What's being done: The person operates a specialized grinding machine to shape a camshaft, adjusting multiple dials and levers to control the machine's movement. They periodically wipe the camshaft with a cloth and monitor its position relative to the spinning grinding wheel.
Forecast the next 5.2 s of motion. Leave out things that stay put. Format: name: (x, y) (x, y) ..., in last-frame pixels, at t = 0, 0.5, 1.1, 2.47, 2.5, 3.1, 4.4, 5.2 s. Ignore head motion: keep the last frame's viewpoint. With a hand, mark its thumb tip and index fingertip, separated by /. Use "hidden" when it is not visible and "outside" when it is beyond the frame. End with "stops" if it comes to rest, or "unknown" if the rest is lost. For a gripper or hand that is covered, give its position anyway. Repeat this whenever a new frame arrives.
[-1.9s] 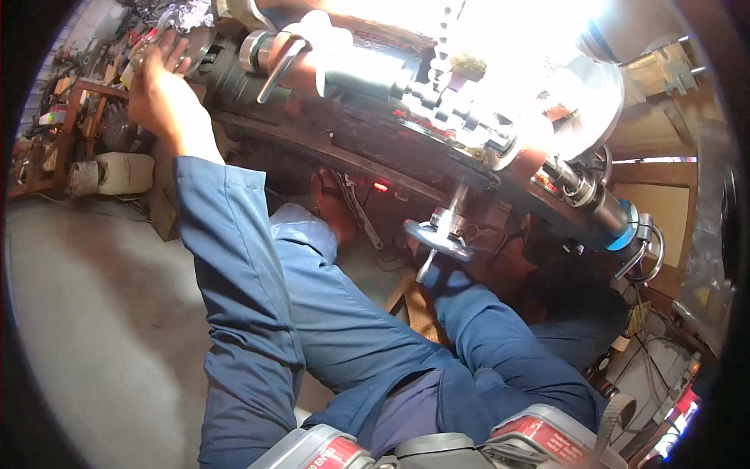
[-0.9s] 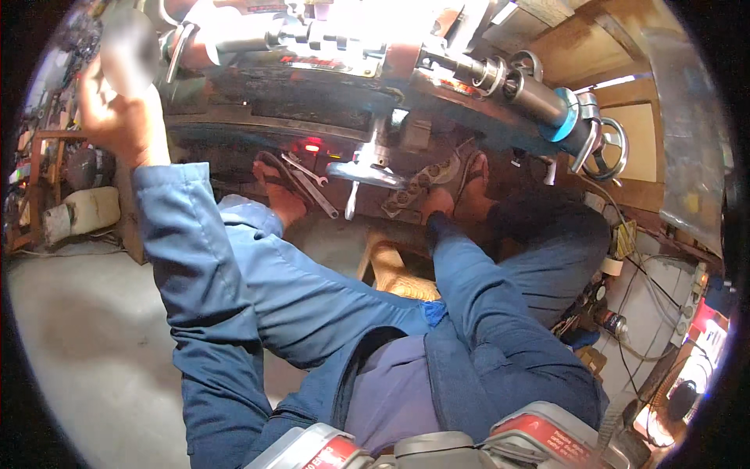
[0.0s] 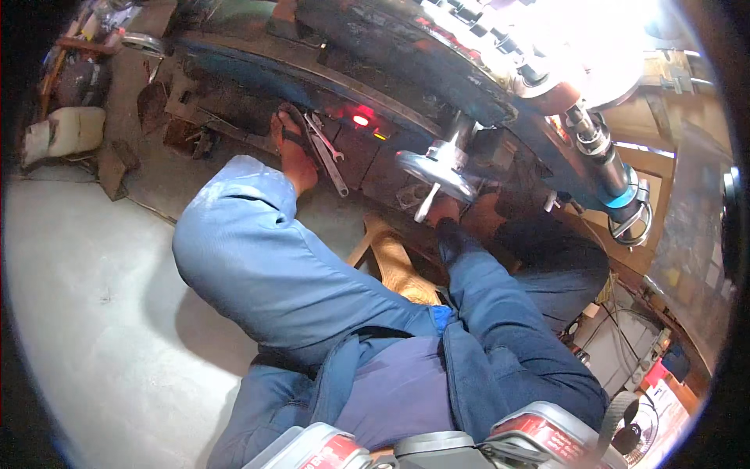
thin metal splash guard sheet: hidden hidden hidden hidden hidden (159, 165) (454, 81) (454, 81)
left hand: (259, 160)/(257, 159) (305, 123)/(299, 121) (307, 126)/(301, 121) (223, 147)/(214, 129) (224, 134)/(219, 115) (138, 174)/(130, 173) (460, 19)/outside outside
right hand: (423, 203)/(432, 201) (408, 214)/(417, 209) (410, 199)/(420, 193) (442, 189)/(452, 179) (442, 189)/(452, 179) (488, 224)/(495, 204) (532, 248)/(540, 229) (531, 251)/(540, 226)

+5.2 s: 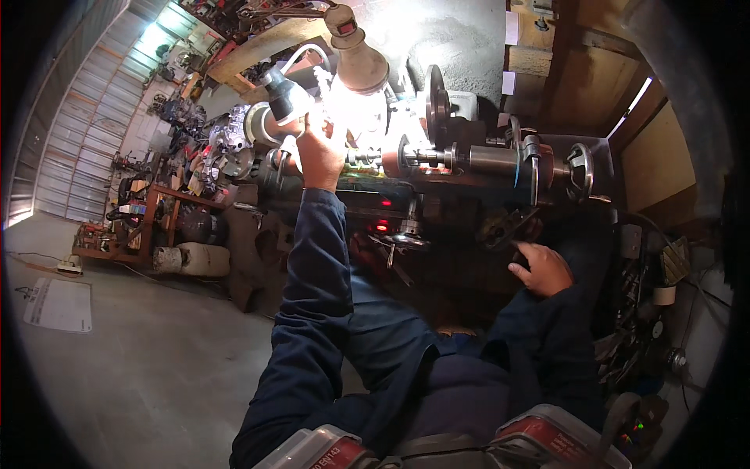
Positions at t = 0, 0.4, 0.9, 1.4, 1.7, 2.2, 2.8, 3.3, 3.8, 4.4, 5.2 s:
left hand: (340, 122)/(325, 112) (342, 124)/(329, 117) (322, 203)/(313, 199) (394, 258)/(389, 237) (393, 263)/(394, 244) (394, 260)/(396, 243) (391, 266)/(391, 253) (383, 273)/(388, 263) (386, 260)/(391, 253) (288, 143)/(287, 135) (297, 137)/(297, 138)
right hand: (514, 266)/(518, 242) (510, 266)/(515, 243) (566, 217)/(573, 194) (590, 179)/(598, 155) (593, 178)/(599, 160) (596, 181)/(603, 166) (597, 183)/(601, 165) (594, 178)/(598, 160) (589, 167)/(590, 147) (581, 147)/(581, 149) (590, 168)/(597, 151)

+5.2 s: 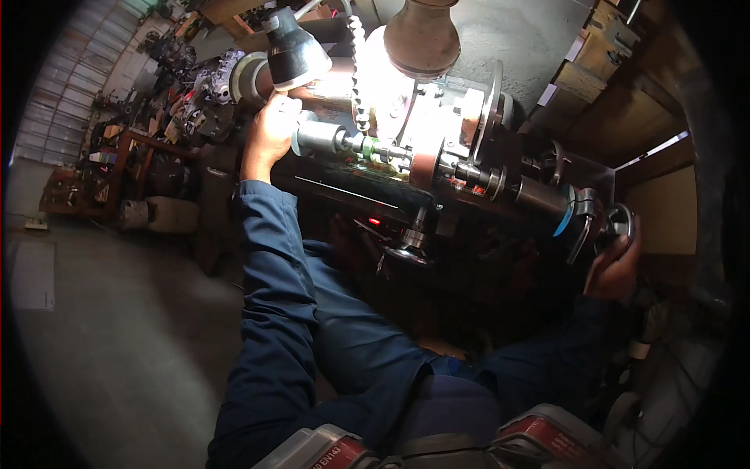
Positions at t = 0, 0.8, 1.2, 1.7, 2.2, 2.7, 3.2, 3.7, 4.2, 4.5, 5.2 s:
spoked steel spindle handwheel: (619, 229) (619, 237) (620, 234) (621, 232) (625, 225) (619, 229) (627, 239) (622, 245) (614, 221) (620, 229) (620, 230)
steel camshaft: (382, 150) (378, 152) (379, 150) (381, 150) (379, 152) (375, 154) (377, 155) (372, 160) (366, 155) (373, 151) (376, 152)
left hand: (296, 103)/(295, 104) (289, 110)/(289, 112) (289, 108)/(288, 112) (288, 109)/(287, 108) (290, 109)/(287, 109) (289, 107)/(288, 111) (292, 106)/(290, 110) (289, 109)/(286, 110) (281, 112)/(279, 113) (285, 109)/(286, 113) (279, 116)/(281, 120)
right hand: (625, 231)/(634, 213) (611, 235)/(628, 256) (613, 237)/(631, 267) (626, 236)/(634, 222) (626, 215)/(629, 205) (620, 203)/(623, 200) (610, 212)/(613, 211) (610, 216)/(607, 216) (617, 202)/(624, 194) (600, 249)/(630, 250) (628, 224)/(628, 211)

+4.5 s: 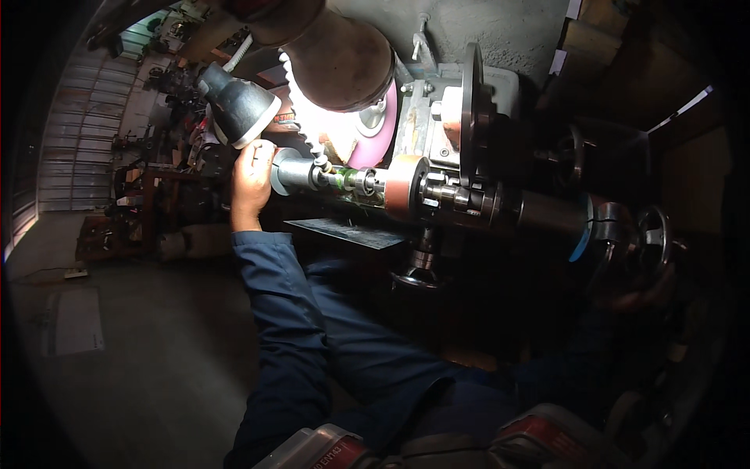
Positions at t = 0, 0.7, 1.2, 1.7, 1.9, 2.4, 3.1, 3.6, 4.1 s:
right hand: (629, 266)/(664, 269) (665, 231)/(665, 210) (666, 247)/(669, 222) (650, 267)/(672, 247) (639, 260)/(656, 279) (663, 258)/(674, 230) (666, 244)/(671, 221) (667, 229)/(669, 208) (659, 204)/(660, 196)

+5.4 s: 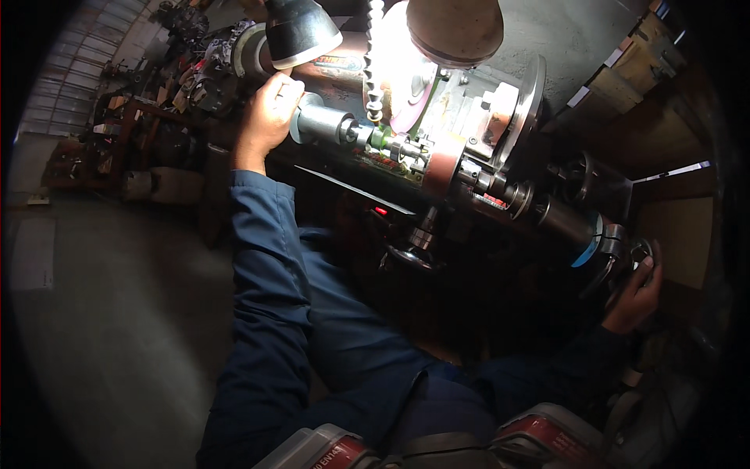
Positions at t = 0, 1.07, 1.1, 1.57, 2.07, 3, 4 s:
steel camshaft: (391, 144) (409, 146) (409, 145) (407, 143) (405, 144) (405, 145) (385, 148)

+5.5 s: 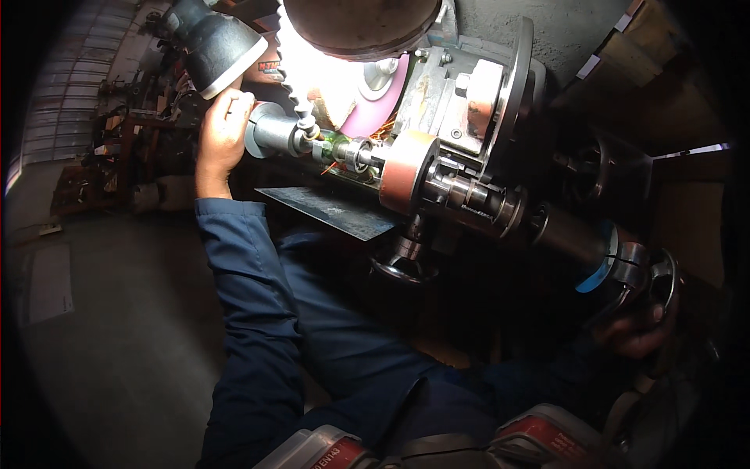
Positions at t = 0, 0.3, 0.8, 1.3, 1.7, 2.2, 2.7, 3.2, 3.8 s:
left hand: (249, 97)/(252, 101) (250, 96)/(251, 99) (249, 94)/(250, 99) (245, 101)/(249, 106) (239, 110)/(242, 96) (243, 104)/(247, 107) (244, 104)/(248, 107) (248, 100)/(251, 101) (249, 100)/(250, 102)
right hand: (662, 313)/(676, 296) (670, 302)/(676, 280) (666, 307)/(676, 282) (669, 298)/(675, 275) (668, 304)/(674, 280) (669, 302)/(675, 278) (667, 298)/(673, 274) (649, 317)/(664, 307) (665, 307)/(675, 285)

